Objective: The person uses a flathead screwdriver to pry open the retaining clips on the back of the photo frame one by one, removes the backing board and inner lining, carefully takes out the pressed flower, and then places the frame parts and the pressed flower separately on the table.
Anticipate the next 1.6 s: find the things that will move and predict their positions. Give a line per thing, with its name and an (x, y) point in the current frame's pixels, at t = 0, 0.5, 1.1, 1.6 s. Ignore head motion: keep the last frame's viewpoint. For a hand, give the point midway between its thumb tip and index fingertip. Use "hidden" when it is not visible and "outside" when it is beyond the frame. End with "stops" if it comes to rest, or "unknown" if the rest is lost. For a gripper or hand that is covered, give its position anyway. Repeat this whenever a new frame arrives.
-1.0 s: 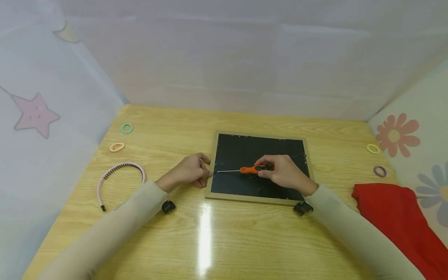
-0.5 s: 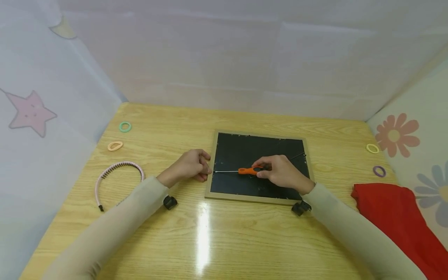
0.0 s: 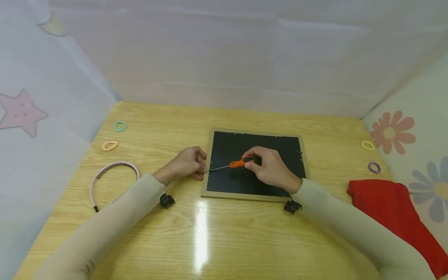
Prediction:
orange-handled screwdriver: (236, 164) (211, 155) (202, 150) (232, 163)
left hand: (201, 164) (201, 164) (201, 166) (206, 154)
right hand: (237, 162) (200, 152) (189, 152) (232, 160)

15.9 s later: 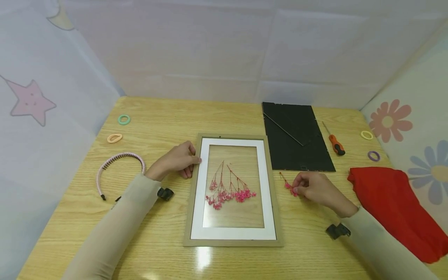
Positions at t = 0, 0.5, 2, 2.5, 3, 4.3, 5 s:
bright pink pressed flower sprig: (240, 190) (240, 190) (241, 187) (242, 184) (247, 178) (305, 172) (310, 190)
right hand: (288, 189) (286, 182) (241, 183) (240, 180) (242, 175) (304, 172) (308, 188)

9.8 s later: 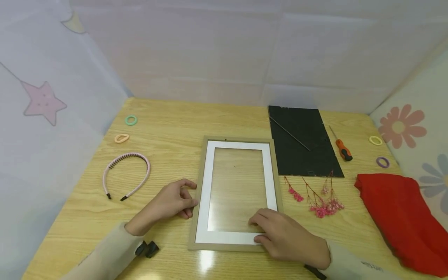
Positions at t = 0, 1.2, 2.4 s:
white mat lining: (239, 189) (239, 188) (233, 159)
right hand: (246, 233) (247, 240) (240, 213)

